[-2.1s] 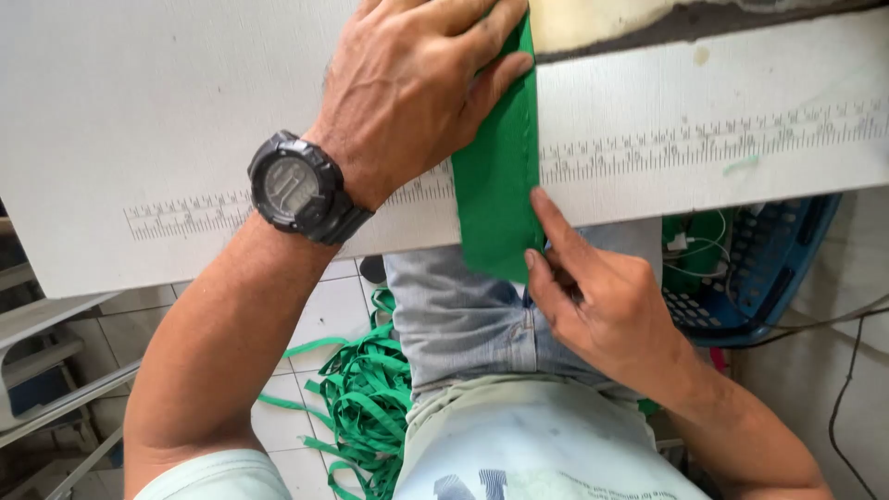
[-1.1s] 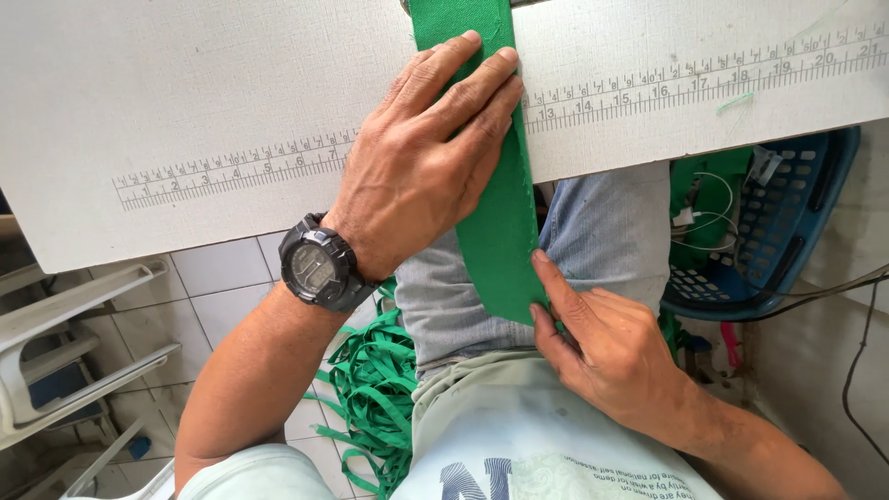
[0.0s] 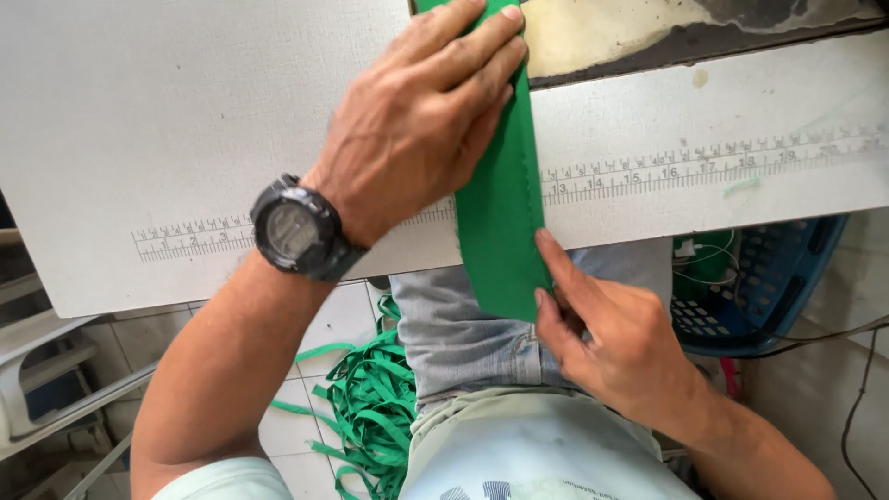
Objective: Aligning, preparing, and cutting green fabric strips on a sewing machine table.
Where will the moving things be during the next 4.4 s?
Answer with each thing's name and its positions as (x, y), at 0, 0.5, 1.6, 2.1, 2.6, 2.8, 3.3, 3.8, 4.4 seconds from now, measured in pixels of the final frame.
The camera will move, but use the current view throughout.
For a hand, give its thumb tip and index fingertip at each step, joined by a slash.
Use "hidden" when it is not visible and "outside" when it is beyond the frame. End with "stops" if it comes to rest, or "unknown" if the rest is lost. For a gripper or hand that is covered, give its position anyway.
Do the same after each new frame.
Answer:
wide green fabric strip: (500, 194) (509, 254) (516, 259) (517, 253) (512, 261) (507, 261) (506, 263) (507, 234) (510, 252)
left hand: (506, 90)/(530, 41) (509, 165)/(539, 126) (516, 204)/(538, 164) (509, 203)/(536, 161) (516, 191)/(537, 157) (507, 194)/(532, 161) (505, 195)/(532, 160) (506, 149)/(528, 110) (500, 163)/(543, 115)
right hand: (542, 298)/(542, 238) (532, 355)/(549, 290) (548, 355)/(548, 310) (523, 326)/(535, 336) (525, 351)/(550, 370) (526, 348)/(537, 364) (535, 363)/(547, 321) (539, 332)/(548, 279) (532, 336)/(550, 271)

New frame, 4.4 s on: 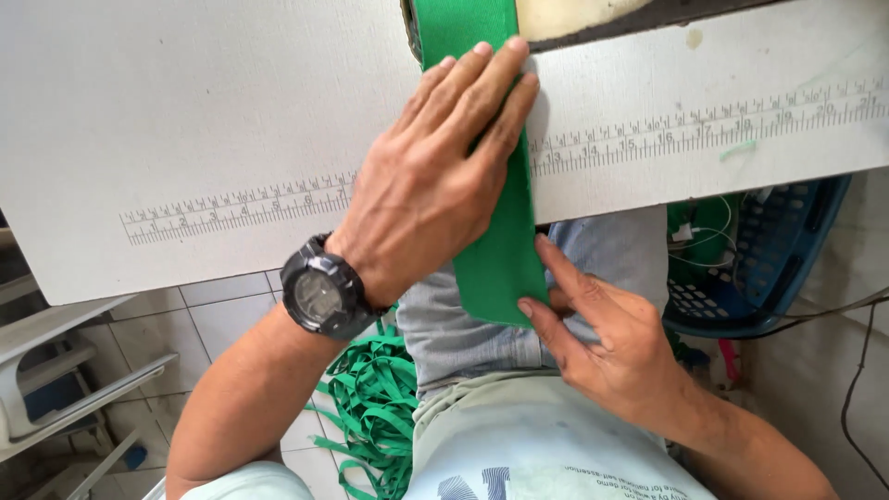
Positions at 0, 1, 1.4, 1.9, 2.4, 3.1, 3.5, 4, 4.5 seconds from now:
wide green fabric strip: (506, 222) (511, 222) (506, 195) (495, 157) (507, 176) (502, 149) (487, 94) (502, 81) (472, 65)
left hand: (493, 131)/(537, 77) (503, 159)/(531, 121) (496, 129)/(528, 79) (502, 56)/(517, 1) (510, 138)/(528, 89) (501, 133)/(523, 88) (502, 36)/outside (500, 67)/(506, 32) (494, 93)/(508, 66)
right hand: (530, 310)/(546, 242) (535, 318)/(551, 263) (543, 295)/(544, 234) (533, 224)/(522, 136) (540, 212)/(530, 151) (538, 223)/(527, 156) (520, 139)/(505, 66) (532, 148)/(534, 90) (557, 106)/(518, 91)

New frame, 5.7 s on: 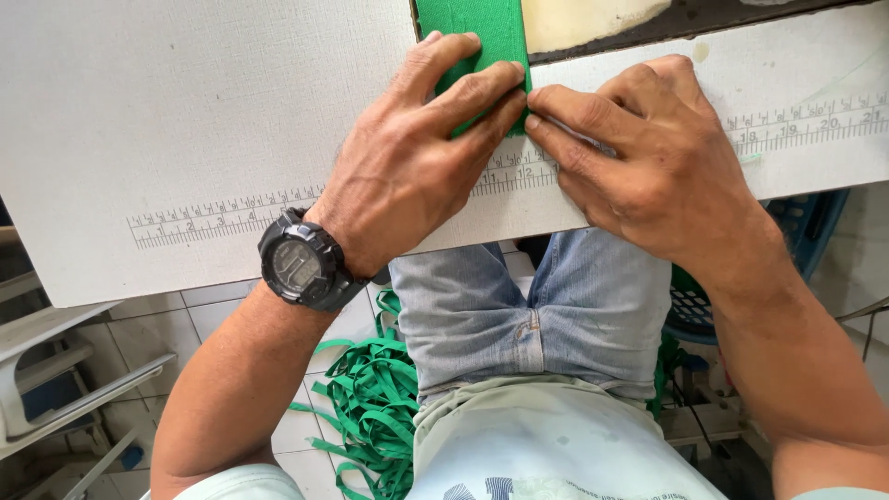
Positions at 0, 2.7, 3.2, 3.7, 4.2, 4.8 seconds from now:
wide green fabric strip: (479, 58) hidden (422, 97) (468, 236) (491, 286) (508, 460)
right hand: (540, 139)/(529, 119) (702, 335)/(711, 319) (686, 287)/(698, 250) (681, 337)/(674, 279) (496, 279)/(494, 270) (519, 413)/(509, 411)

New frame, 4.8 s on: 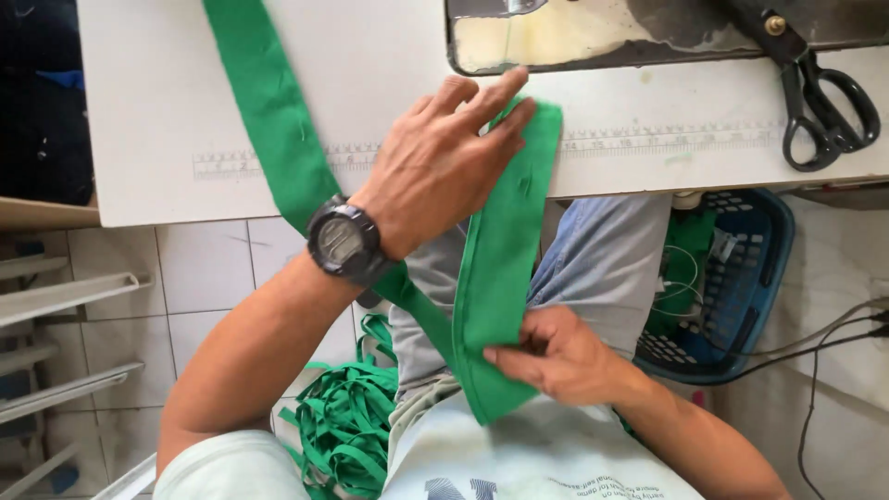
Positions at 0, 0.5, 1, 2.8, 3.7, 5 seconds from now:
wide green fabric strip: (475, 375) (527, 313) (527, 311) (494, 218) (501, 209) (492, 189)
left hand: (509, 141)/(511, 106) (457, 78)/(514, 44) (484, 31)/(492, 52) unknown
right hand: (488, 349)/(480, 350) (543, 266)/(540, 244) (549, 260)/(569, 211) (527, 131)/(518, 103) (536, 123)/(525, 101) (513, 121)/(521, 85)

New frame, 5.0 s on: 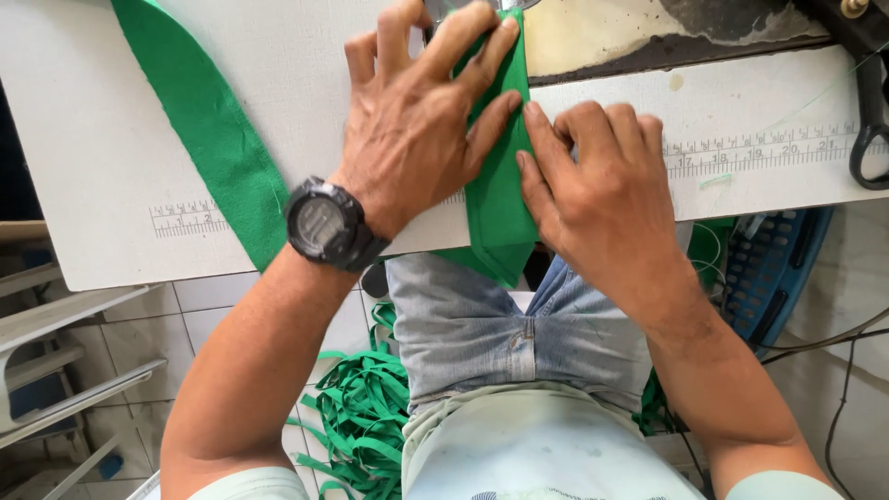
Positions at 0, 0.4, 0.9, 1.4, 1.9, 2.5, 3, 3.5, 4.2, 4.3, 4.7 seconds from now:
wide green fabric strip: (497, 236) (496, 225) (498, 224) (496, 223) (497, 227) (493, 229) (501, 247) (513, 294) (512, 280) stops
left hand: (516, 95)/(507, 25) (510, 48)/outside (510, 43)/(490, 5) (506, 41)/outside (508, 35)/outside (501, 23)/(468, 43) (513, 147)/(504, 141) (507, 163)/(537, 113) (525, 148)/(532, 89) stops
right hand: (519, 153)/(526, 110) (516, 106)/(521, 61) (517, 102)/(520, 51) (514, 100)/(520, 54) (516, 97)/(523, 52) (508, 77)/(524, 33) (511, 280)/(522, 259) (532, 328)/(553, 282) stops

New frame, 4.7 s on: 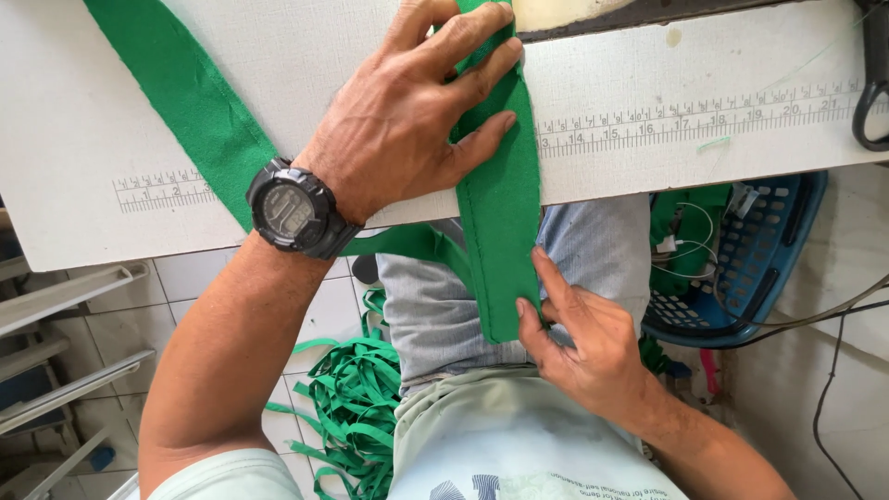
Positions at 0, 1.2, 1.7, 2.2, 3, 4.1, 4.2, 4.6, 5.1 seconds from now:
wide green fabric strip: (500, 250) (497, 276) (495, 267) (494, 266) (496, 245) (498, 281) (497, 281) (498, 278) (500, 265)
left hand: (513, 117)/(516, 52) (481, 118)/(529, 69) (478, 116)/(513, 69) (485, 117)/(510, 70) (487, 100)/(513, 46) (482, 128)/(519, 89) (485, 134)/(517, 94) (486, 130)/(514, 97) (493, 139)/(516, 96)
right hand: (522, 304)/(541, 257) (514, 344)/(536, 289) (515, 337)/(531, 286) (516, 338)/(532, 287) (519, 329)/(533, 278) (521, 368)/(545, 308) (522, 366)/(544, 306) stops

